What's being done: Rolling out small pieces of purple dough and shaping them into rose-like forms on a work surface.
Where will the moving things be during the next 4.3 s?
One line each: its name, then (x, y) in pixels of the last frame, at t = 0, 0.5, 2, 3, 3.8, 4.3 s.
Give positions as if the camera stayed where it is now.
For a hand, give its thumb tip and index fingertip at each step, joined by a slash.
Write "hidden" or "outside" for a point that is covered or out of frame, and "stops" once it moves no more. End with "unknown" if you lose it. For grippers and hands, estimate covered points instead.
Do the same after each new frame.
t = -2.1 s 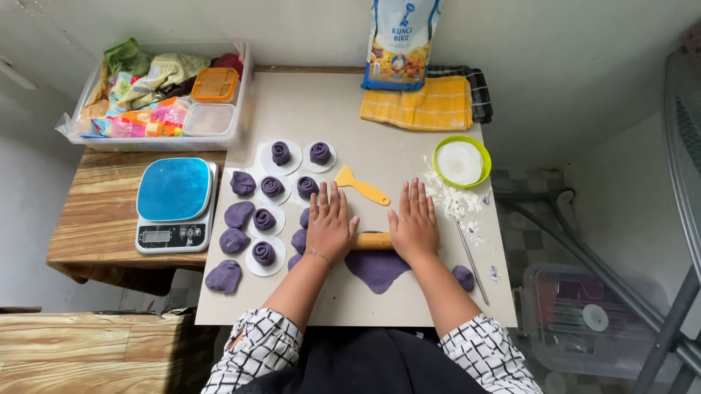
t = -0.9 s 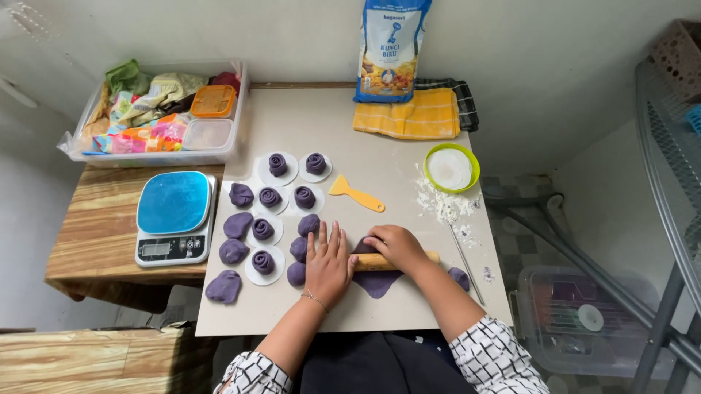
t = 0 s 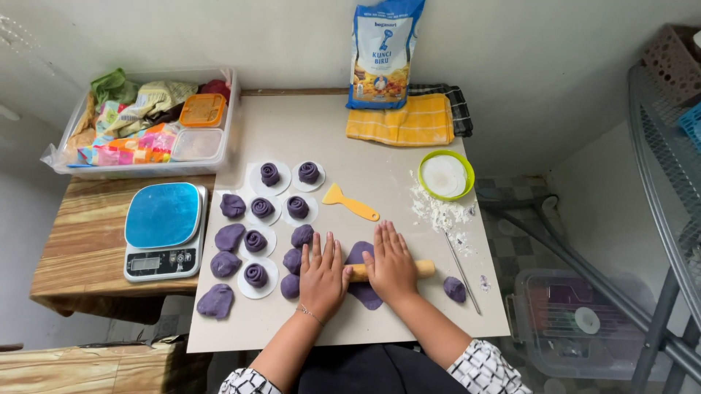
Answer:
wooden rolling pin: (378, 271) (374, 273) (365, 298) (369, 283) (368, 285) (369, 241)
left hand: (352, 267)/(337, 243) (352, 272)/(338, 247) (333, 326)/(344, 303) (350, 305)/(336, 280) (356, 298)/(353, 274) (359, 215)/(344, 194)
right hand: (364, 254)/(376, 228) (383, 255)/(403, 222) (401, 313)/(409, 288) (415, 285)/(429, 259) (394, 290)/(394, 269) (384, 205)/(398, 181)

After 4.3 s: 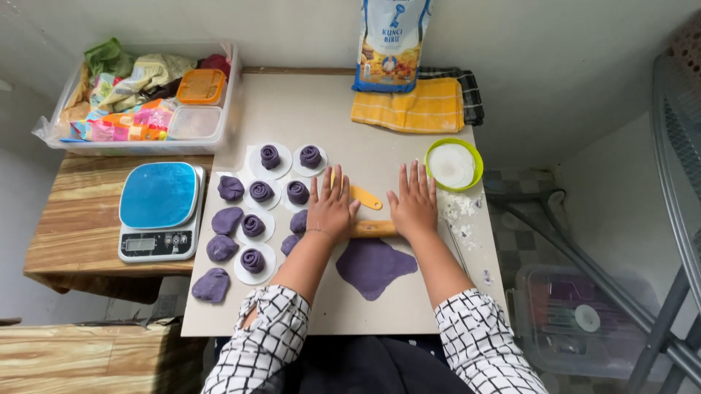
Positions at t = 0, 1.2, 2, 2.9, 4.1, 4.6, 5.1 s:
wooden rolling pin: (371, 229) (369, 230) (374, 262) (376, 281) (371, 264) (372, 258) (372, 248)
left hand: (362, 202)/(347, 180) (363, 212)/(348, 192) (358, 262)/(351, 238) (357, 300)/(353, 269) (357, 263)/(345, 230) (357, 251)/(343, 224) (359, 228)/(341, 201)
right hand: (388, 193)/(403, 168) (382, 196)/(399, 173) (397, 245)/(404, 218) (400, 281)/(405, 252) (396, 247)/(408, 223) (395, 238)/(409, 214) (399, 219)/(415, 196)

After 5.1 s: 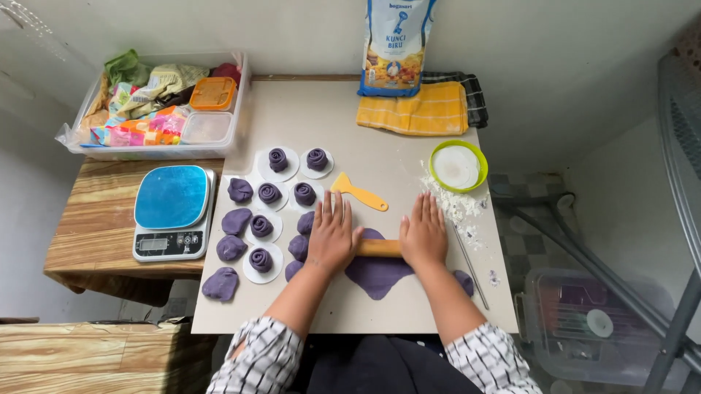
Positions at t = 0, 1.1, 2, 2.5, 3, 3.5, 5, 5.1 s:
wooden rolling pin: (378, 248) (380, 248) (378, 255) (381, 280) (379, 254) stops
left hand: (364, 228)/(347, 202) (362, 227)/(348, 206) (361, 248)/(348, 219) (361, 307)/(353, 273) (368, 234)/(356, 209) (364, 234)/(355, 210) (365, 236)/(350, 212) (369, 248)/(352, 220)
right hand: (405, 219)/(420, 197) (409, 219)/(421, 194) (401, 235)/(413, 210) (402, 291)/(419, 260) (396, 235)/(411, 211) (397, 235)/(412, 212) (400, 232)/(413, 211) (401, 241)/(414, 217)

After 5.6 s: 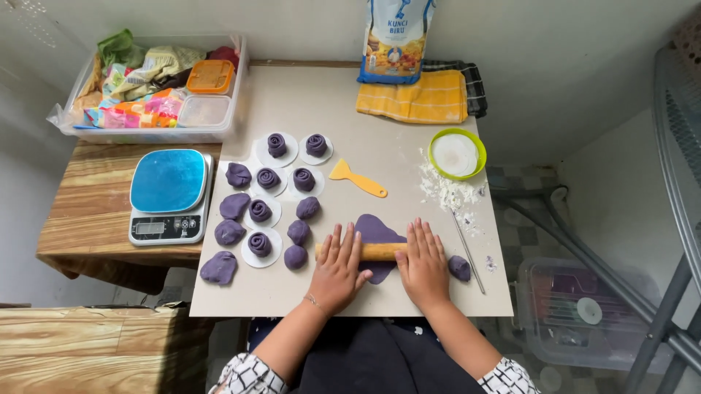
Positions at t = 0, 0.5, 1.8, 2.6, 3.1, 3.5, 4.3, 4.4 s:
wooden rolling pin: (375, 252) (379, 223) (379, 255) (377, 254) (378, 266) (378, 235) (380, 232) (381, 222)
left hand: (374, 272)/(359, 235) (371, 200)/(355, 178) (363, 245)/(349, 212) (361, 239)/(350, 210) (363, 268)/(352, 235) (363, 200)/(345, 174) (373, 223)/(358, 199) (374, 202)/(357, 182)
right hand: (397, 253)/(409, 226) (396, 193)/(414, 172) (408, 228)/(421, 205) (398, 231)/(412, 208) (404, 257)/(416, 234) (402, 191)/(420, 170) (400, 217)/(414, 195) (401, 200)/(418, 178)

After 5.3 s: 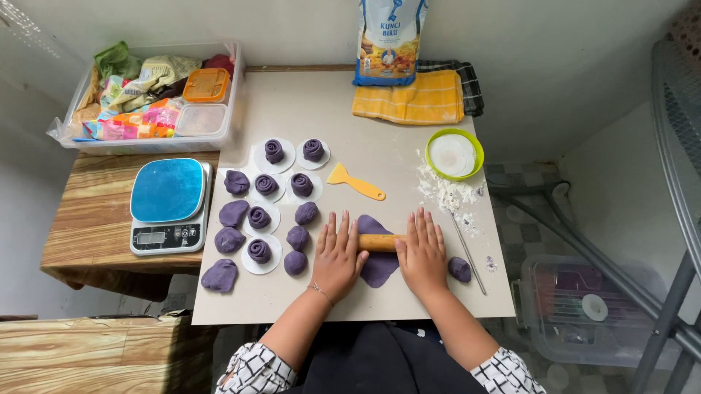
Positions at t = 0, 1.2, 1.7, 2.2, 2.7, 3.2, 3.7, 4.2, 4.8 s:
wooden rolling pin: (379, 243) (377, 246) (379, 267) (379, 276) (377, 240) (378, 252) (381, 278) (377, 290) (401, 195)
left hand: (369, 252)/(355, 222) (362, 223)/(353, 200) (364, 266)/(352, 237) (365, 287)/(351, 253) (362, 213)/(345, 192) (365, 236)/(351, 211) (364, 299)/(356, 263) (361, 323)/(354, 284) (385, 250)/(378, 222)
right hand: (397, 241)/(410, 215) (401, 214)/(410, 192) (407, 256)/(413, 232) (407, 274)/(416, 248) (400, 202)/(415, 181) (400, 227)/(415, 202) (410, 283)/(414, 255) (433, 302)/(415, 285) (416, 231)/(427, 218)

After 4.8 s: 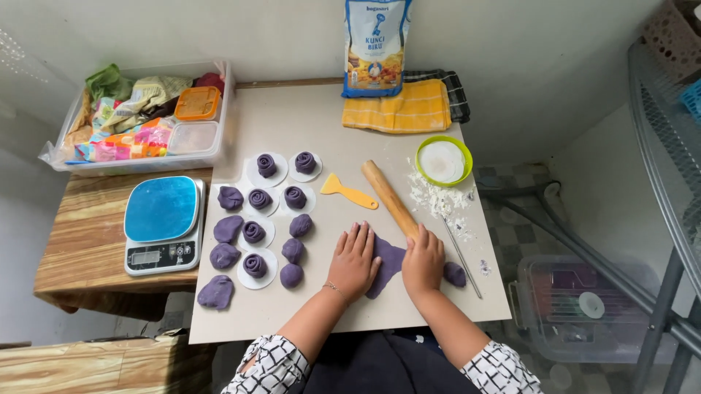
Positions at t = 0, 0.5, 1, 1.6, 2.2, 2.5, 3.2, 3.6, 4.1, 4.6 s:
left hand: (380, 259)/(372, 232) (373, 262)/(365, 232) (361, 274)/(351, 244) (357, 284)/(346, 254) (356, 285)/(345, 255) (353, 297)/(339, 266) (352, 300)/(335, 266) stops
right hand: (410, 239)/(420, 226) (359, 265)/(362, 235) (355, 272)/(361, 237) (430, 224)/(449, 203) (423, 246)/(421, 229) (359, 292)/(361, 257) (360, 268)/(361, 236) (336, 277)/(332, 247) (351, 254)/(353, 224) (352, 299)/(346, 266)

